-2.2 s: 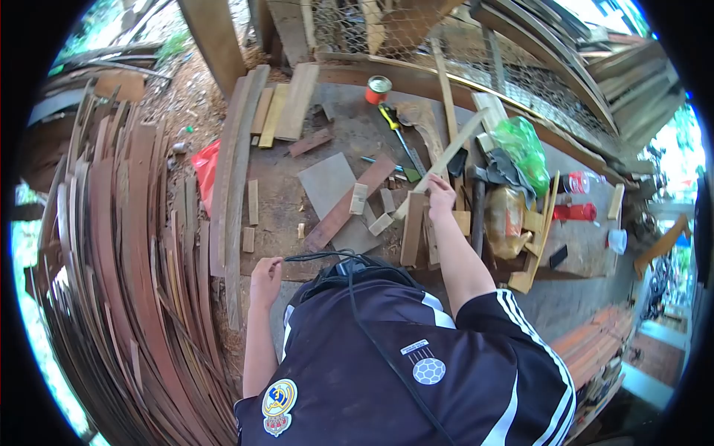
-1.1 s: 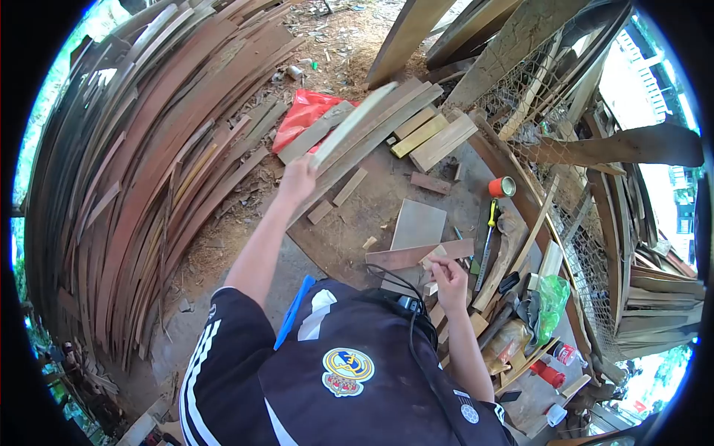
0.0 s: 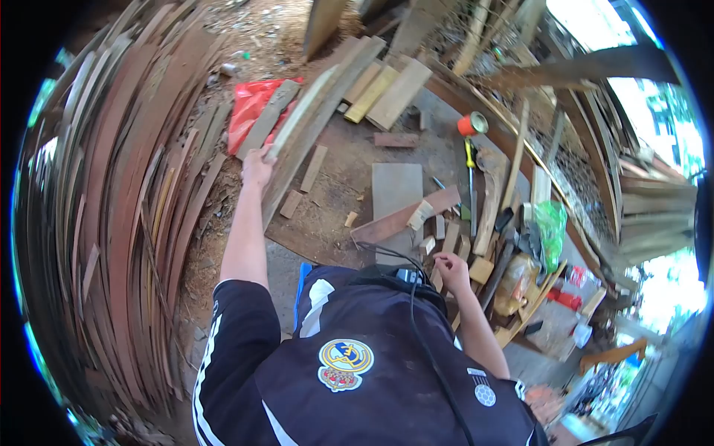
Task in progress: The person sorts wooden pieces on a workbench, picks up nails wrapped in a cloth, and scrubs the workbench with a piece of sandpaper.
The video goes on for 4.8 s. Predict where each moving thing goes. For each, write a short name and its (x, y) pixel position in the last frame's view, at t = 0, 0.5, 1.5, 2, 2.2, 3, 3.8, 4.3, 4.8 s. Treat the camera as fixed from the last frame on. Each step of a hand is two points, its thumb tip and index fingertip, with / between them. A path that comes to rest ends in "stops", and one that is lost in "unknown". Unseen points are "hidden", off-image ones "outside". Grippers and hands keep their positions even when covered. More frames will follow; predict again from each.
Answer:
long pale wooden strip: (301, 109) (303, 113) (288, 125) stops
short brown wooden plank: (447, 245) (445, 257) (428, 181) (262, 210) (251, 234) (268, 200) (263, 211) stops
long reddish wooden plank: (406, 216) (406, 216) (406, 216) (406, 216) (406, 216) (406, 216) (411, 214) (370, 178) (311, 114)
left hand: (272, 159)/(267, 146) (284, 174)/(275, 153) (432, 216)/(419, 182) (275, 216)/(260, 194) (275, 215)/(261, 195) (275, 208)/(261, 191) (384, 241)/(380, 215) (345, 218)/(334, 191) (300, 159)/(281, 140)
right hand: (436, 260)/(435, 256) (446, 266)/(454, 257) (414, 231)/(418, 210) (415, 248)/(416, 228) (413, 250)/(414, 229) (418, 254)/(418, 240) (438, 286)/(441, 278) (440, 282)/(439, 276) (445, 284)/(447, 279)

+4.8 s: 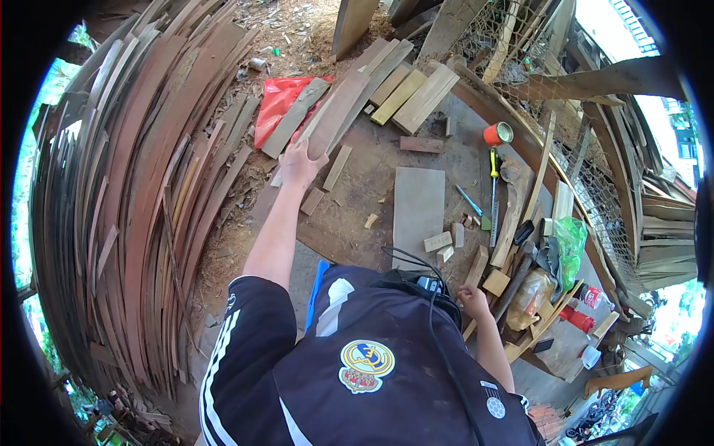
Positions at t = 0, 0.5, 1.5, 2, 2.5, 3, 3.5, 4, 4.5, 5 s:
wide tan wooden plank: (426, 98) (426, 98) (426, 98) (429, 93) (396, 99) (347, 68) (380, 66) (316, 171) (264, 249) (360, 306)
left hand: (324, 157)/(306, 138) (328, 153)/(312, 133) (396, 150)/(387, 125) (422, 128)/(403, 100) (377, 121)/(383, 126) (342, 92)/(326, 85) (367, 106)/(349, 79) (303, 213)/(303, 200) (303, 279)/(301, 255) (355, 338)/(348, 273)
right hand: (459, 293)/(461, 289) (457, 298)/(457, 294) (454, 293)/(455, 289) (457, 302)/(458, 300) (454, 285)/(454, 281) (457, 290)/(458, 286) (457, 285)/(456, 283) (458, 281)/(458, 278) (446, 236)/(446, 229) (398, 273)/(384, 246)

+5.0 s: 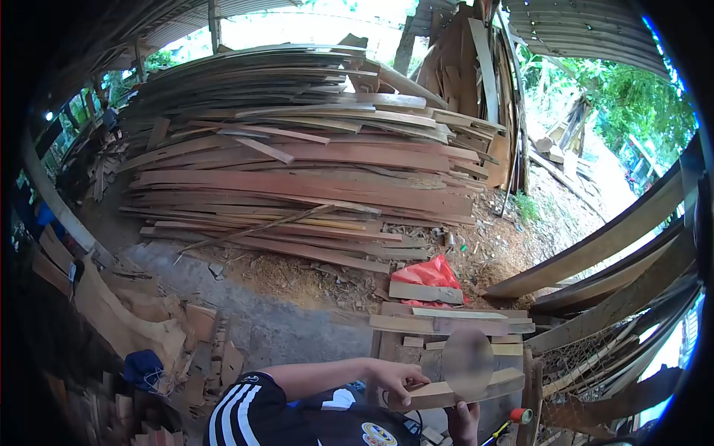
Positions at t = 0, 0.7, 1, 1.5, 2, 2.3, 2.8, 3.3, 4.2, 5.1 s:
wide tan wooden plank: (448, 391) (479, 390) (446, 335) (434, 319) stops
small pale wooden blocks: (434, 439) (434, 439) (434, 439) (434, 439) (434, 439) (434, 441) (441, 436) (454, 432) (457, 434) (487, 378)
left hand: (406, 408)/(430, 382) (436, 403)/(450, 368) (418, 348)/(425, 319) (410, 329)/(415, 303) (412, 331)/(421, 306) (414, 335)/(429, 307) (448, 346)/(459, 339) (411, 364)/(418, 362) (411, 354)/(420, 342) (441, 349)/(444, 343)
right hand: (457, 403)/(458, 389) (475, 425)/(483, 415) (463, 442)/(467, 437) outside outside outside (430, 442)/(452, 436) (449, 436)/(460, 433) (452, 435)/(465, 432) (489, 384)/(496, 375)

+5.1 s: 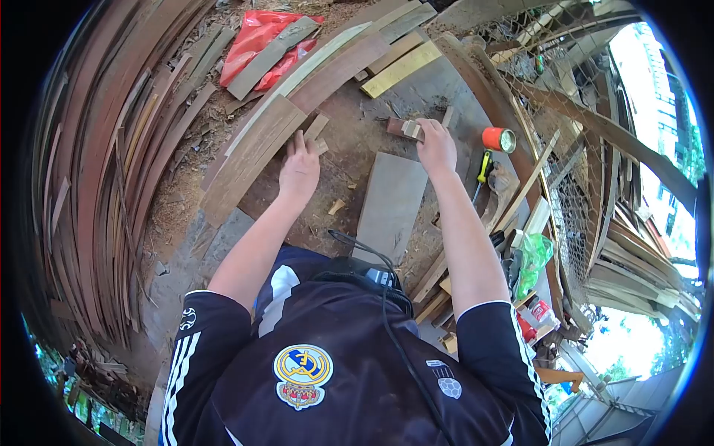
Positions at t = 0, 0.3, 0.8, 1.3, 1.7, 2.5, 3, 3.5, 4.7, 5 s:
small pale wooden blocks: (413, 129) (412, 126) (417, 120) (414, 21) (412, 17) (407, 21) stops
short reddish wooden block: (397, 127) (397, 126) (401, 118) (404, 29) (389, 35) stops
pair of small tan wooden slats: (314, 134) (330, 141) (360, 111) (324, 61) (334, 71) (332, 67) (332, 53) (336, 62) (310, 58) (310, 58)
yellow wooden slat: (402, 69) (402, 69) (402, 69) (402, 69) (402, 69) (402, 69) (399, 68) (415, 74) (339, 32) (329, 49)
left hand: (309, 154)/(306, 141) (318, 155)/(320, 143) (346, 134)/(345, 109) (320, 81)/(310, 64) (325, 88)/(320, 73) (326, 87)/(318, 70) (326, 74)/(318, 59) (334, 81)/(320, 63) (309, 57)/(287, 39) (303, 69)/(301, 57)
right hand: (421, 141)/(421, 121) (415, 139)/(418, 115) (412, 136)/(426, 116) (406, 38)/(428, 26) (402, 23)/(418, 10) (415, 24)/(419, 16) (412, 62)/(416, 60) (430, 69)/(432, 68) (364, 33)/(371, 28) (348, 53)/(352, 52)

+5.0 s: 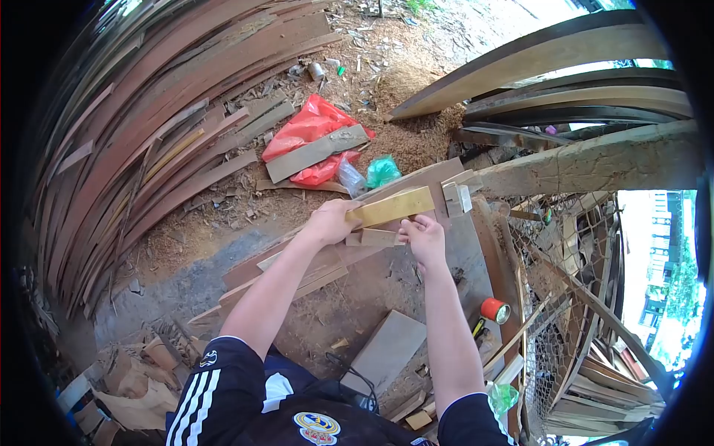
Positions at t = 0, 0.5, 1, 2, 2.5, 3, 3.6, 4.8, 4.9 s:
pair of small tan wooden slats: (375, 237) (374, 244) (368, 255) (382, 255) stops
grey rectangular board: (384, 352) (384, 352) (384, 352) (384, 352) (384, 352) (384, 352) (384, 352) (410, 399) (412, 391)
left hand: (360, 222)/(360, 205) (358, 226)/(356, 212) (349, 219)/(344, 210) (343, 351)/(322, 353) (278, 378)/(272, 367) (235, 378)/(232, 378) (283, 378)/(280, 371) (401, 429)/(417, 425) (406, 425)/(421, 421)
right hand: (402, 221)/(405, 217) (388, 254)/(384, 233) (389, 244)/(384, 223) (375, 407)/(377, 399) (374, 399)/(381, 395) (374, 388)/(379, 383) (369, 391)/(375, 386) outside (431, 436)/(443, 432)

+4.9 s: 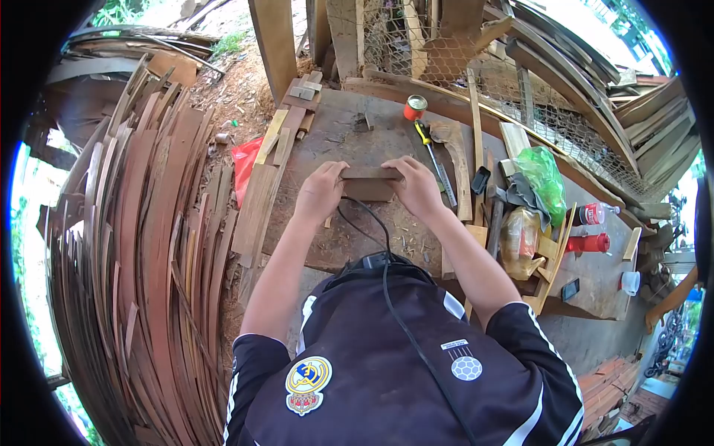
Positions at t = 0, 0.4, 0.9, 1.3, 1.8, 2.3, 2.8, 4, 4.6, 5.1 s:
grey rectangular board: (368, 183) (363, 171) (356, 168) (370, 194) (345, 207) (386, 198) (273, 190) (247, 214) stops
left hand: (343, 182)/(346, 168) (335, 166)/(340, 148) (315, 168)/(323, 146) (349, 198)/(347, 184) (351, 212)/(349, 199) (352, 187)/(368, 205) (250, 220)/(255, 216) (227, 224)/(233, 218) (243, 216)/(239, 216) (239, 216)/(224, 213)
right hand: (394, 182)/(386, 165) (391, 167)/(386, 150) (384, 168)/(379, 147) (393, 194)/(392, 181) (380, 208)/(377, 204) (409, 221)/(399, 200) (365, 206)/(353, 188) (391, 228)/(390, 225) (397, 261)/(397, 257) (425, 255)/(424, 251)

